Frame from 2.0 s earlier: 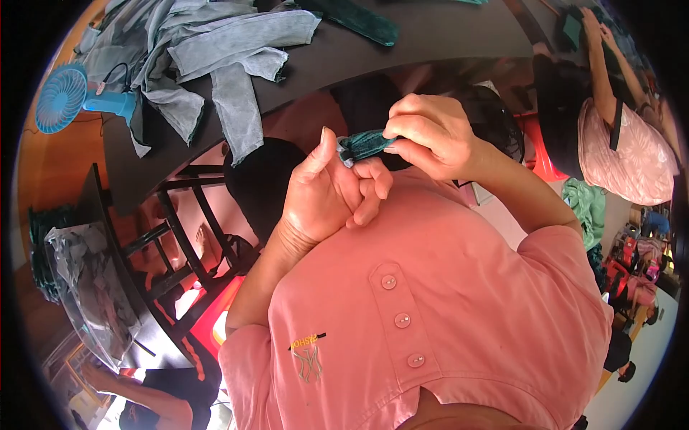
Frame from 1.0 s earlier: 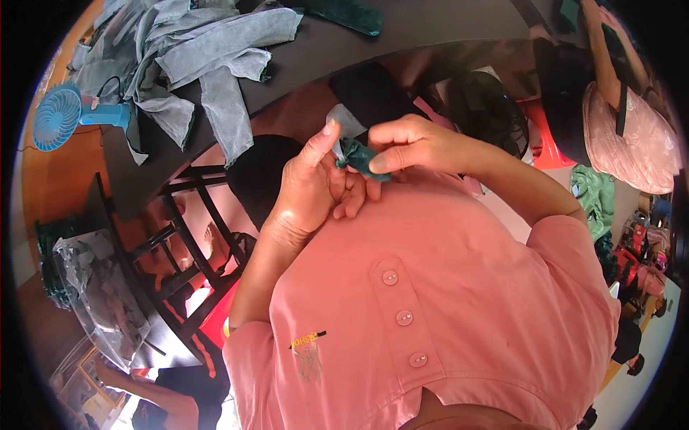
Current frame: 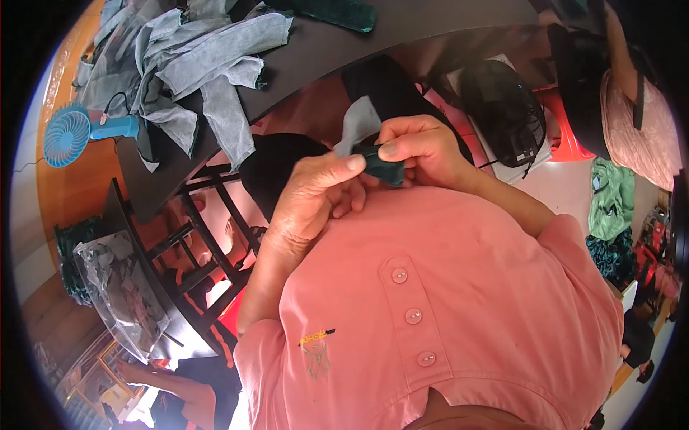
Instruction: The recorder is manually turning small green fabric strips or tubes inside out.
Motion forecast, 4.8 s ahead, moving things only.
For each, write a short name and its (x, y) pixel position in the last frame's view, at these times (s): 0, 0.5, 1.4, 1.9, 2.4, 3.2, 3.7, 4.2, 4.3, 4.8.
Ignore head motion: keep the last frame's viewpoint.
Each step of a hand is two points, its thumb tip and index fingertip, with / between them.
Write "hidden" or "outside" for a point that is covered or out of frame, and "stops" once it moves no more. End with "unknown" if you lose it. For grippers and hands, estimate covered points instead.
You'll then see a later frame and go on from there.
green velvet fabric tube with grey lining: (368, 148) (404, 156) (372, 112) (336, 131) (285, 134) (362, 99) (378, 86) (385, 76) (387, 78) (354, 95)
left hand: (352, 155)/(366, 169) (397, 153)/(388, 143) (352, 116)/(333, 91) (331, 101)/(328, 82) (272, 110)/(281, 95) (349, 118)/(353, 108) (357, 107)/(338, 81) (351, 102)/(365, 70) (359, 104)/(375, 70) (342, 110)/(344, 101)
right hand: (384, 151)/(397, 162) (416, 160)/(425, 160) (406, 151)/(426, 139) (386, 123)/(393, 105) (341, 134)/(344, 114) (383, 86)/(373, 90) (392, 85)/(381, 96) (393, 88)/(393, 98) (396, 80)/(397, 98) (377, 107)/(378, 105)

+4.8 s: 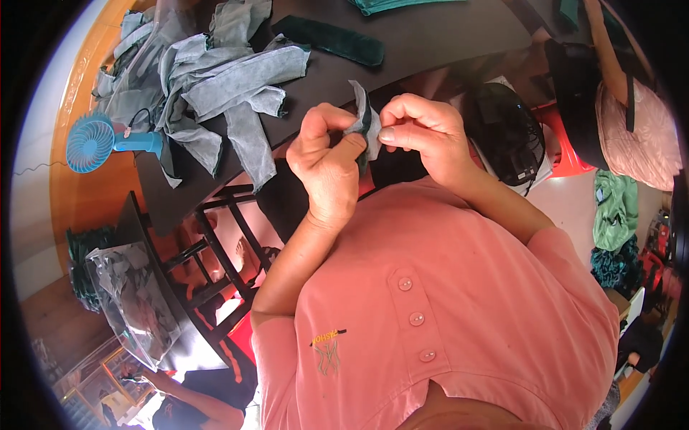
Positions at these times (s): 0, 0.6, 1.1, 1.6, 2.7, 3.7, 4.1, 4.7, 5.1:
green velvet fabric tube with grey lining: (366, 124) (372, 129) (378, 146) (376, 147) (373, 154) (369, 158) (368, 146) (387, 154) (391, 152)
left hand: (355, 137)/(357, 129) (362, 145)/(367, 132) (376, 153)/(381, 138) (365, 158)/(381, 134) (366, 155)/(378, 138) (363, 162)/(371, 146) (362, 152)/(369, 133) (385, 154)/(385, 149) (394, 148)/(392, 145)
right hand: (386, 135)/(387, 133) (388, 135)/(387, 127) (396, 150)/(398, 147) (392, 172)/(392, 163) (398, 152)/(392, 144) (392, 145)/(398, 134) (383, 153)/(373, 134) (407, 148)/(399, 133) (419, 135)/(422, 119)

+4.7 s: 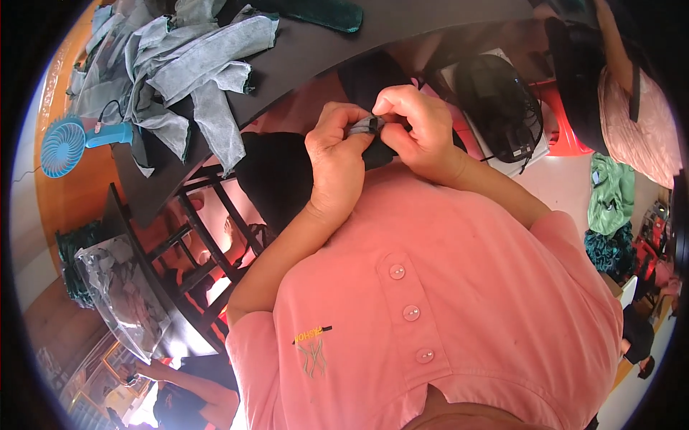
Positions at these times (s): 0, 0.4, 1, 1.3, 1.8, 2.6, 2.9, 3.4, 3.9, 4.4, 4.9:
green velvet fabric tube with grey lining: (368, 129) (373, 127) (374, 117) (372, 125) (401, 153) (313, 136) (321, 152) (318, 155) (384, 96) (406, 108) (339, 27)
left hand: (366, 129)/(367, 124) (377, 122)/(374, 118) (369, 119)/(376, 121) (368, 118)/(372, 125) (386, 135)/(397, 169) (281, 140)/(348, 181) (267, 154)/(352, 166) (308, 153)/(337, 183) (282, 209)/(290, 141) (351, 144)/(382, 126) (232, 33)/(250, 20)
right hand: (391, 121)/(381, 106) (404, 108)/(408, 90) (393, 117)/(378, 108) (396, 118)/(391, 117) (360, 129)/(374, 122) (352, 130)/(350, 113) (363, 151)/(365, 145) (358, 161)/(370, 150) (454, 84)/(479, 54) (476, 67)/(498, 35) (471, 37)/(485, 25)

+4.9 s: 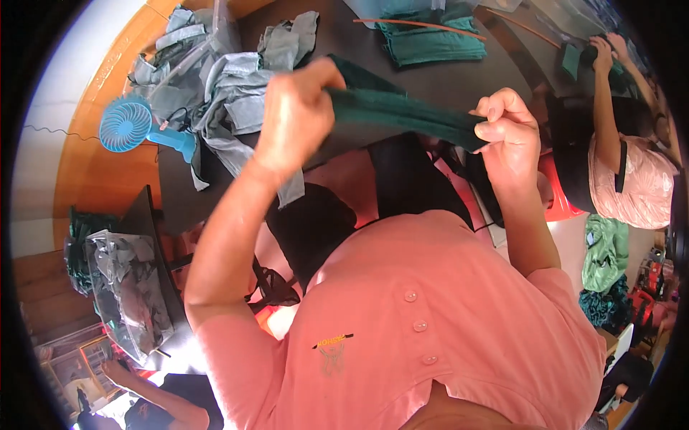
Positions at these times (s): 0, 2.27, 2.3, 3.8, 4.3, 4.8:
green velvet fabric tube with grey lining: (404, 114) (364, 70) stops
grey inside-out fabric tube with green edge: hidden (322, 144) (324, 142) (341, 156) (337, 159) (334, 169)
left hand: (318, 92)/(334, 87) (315, 138)/(307, 127) (315, 138)/(306, 126) (325, 158)/(332, 154) (330, 160)/(328, 159) (339, 179)/(335, 180)
right hand: (484, 128)/(494, 119) (333, 147)/(336, 143) (333, 152)/(337, 147) (359, 145)/(355, 154) (357, 153)/(354, 160) (345, 170)/(350, 173)

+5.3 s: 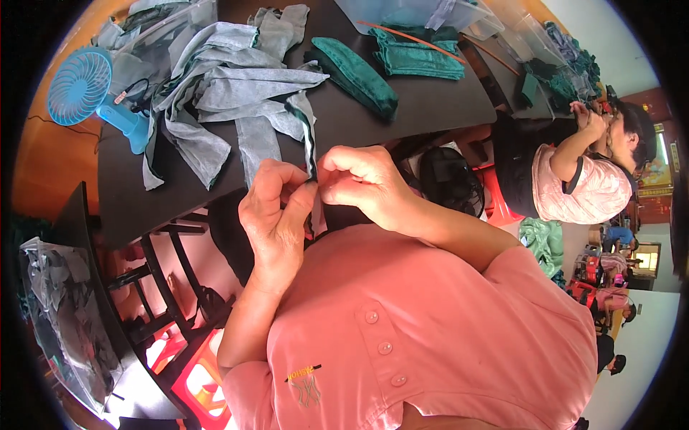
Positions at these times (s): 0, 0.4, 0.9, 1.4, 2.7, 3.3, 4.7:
grey inside-out fabric tube with green edge: (311, 167) (314, 173) (344, 170) (349, 150) (351, 165) (369, 149) (377, 146)
left hand: (306, 188)/(304, 186) (312, 189)/(312, 188) (345, 174)/(335, 172) (351, 166)/(347, 162) (344, 173)/(348, 164) (352, 171)/(361, 167) (365, 160)/(373, 148)
right hand: (328, 193)/(333, 189) (328, 182)/(332, 179) (360, 174)/(359, 177) (362, 171)/(367, 167) (364, 182)/(369, 182) (377, 183)/(382, 184) (389, 158)/(389, 160)

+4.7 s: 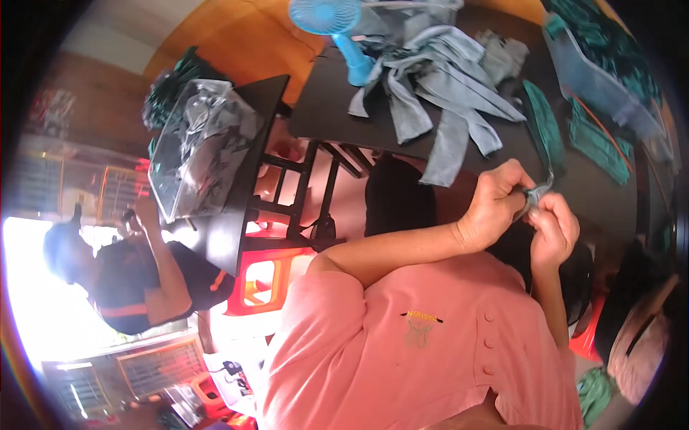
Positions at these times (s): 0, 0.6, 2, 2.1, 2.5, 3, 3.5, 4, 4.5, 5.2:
grey inside-out fabric tube with green edge: (534, 196) (521, 205) (433, 228) (439, 232) (449, 245) (482, 237) (486, 211) (495, 218) (466, 207) (484, 234)
left hand: (520, 200)/(530, 194) (504, 204)/(526, 197) (426, 225)/(435, 212) (431, 228)/(442, 217) (462, 229)/(464, 228) (468, 238)/(480, 227) (477, 209)/(482, 202) (484, 224)/(492, 215) (462, 206)/(462, 203) (473, 239)/(491, 231)
right hand: (537, 211)/(536, 213) (522, 220)/(523, 223) (441, 232)/(444, 231) (451, 230)/(453, 231) (426, 239)/(429, 236) outside (515, 255)/(515, 234) (509, 223)/(507, 218) (482, 228)/(485, 214) (494, 245)/(497, 240)

